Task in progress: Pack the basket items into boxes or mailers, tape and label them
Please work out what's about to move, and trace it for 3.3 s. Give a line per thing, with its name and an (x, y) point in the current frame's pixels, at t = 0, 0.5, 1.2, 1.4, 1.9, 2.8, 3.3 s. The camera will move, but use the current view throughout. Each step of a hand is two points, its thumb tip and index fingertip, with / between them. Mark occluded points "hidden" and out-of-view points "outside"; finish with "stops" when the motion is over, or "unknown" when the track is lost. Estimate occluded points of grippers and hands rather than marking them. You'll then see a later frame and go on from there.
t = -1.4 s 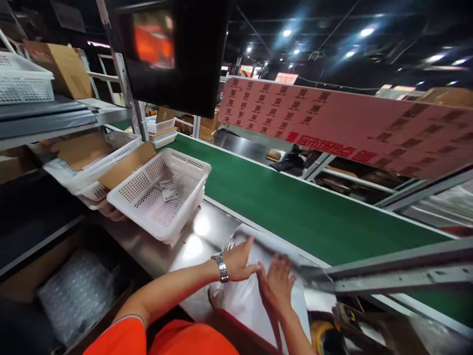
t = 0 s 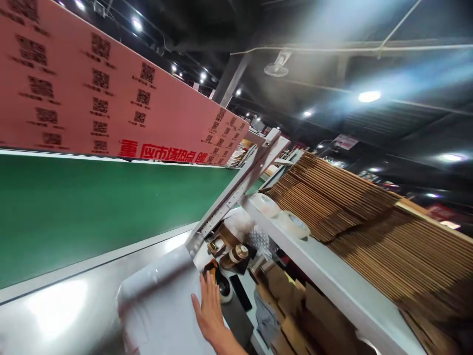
right hand: (192, 297)/(198, 277) (197, 287)/(201, 271) outside outside outside outside outside

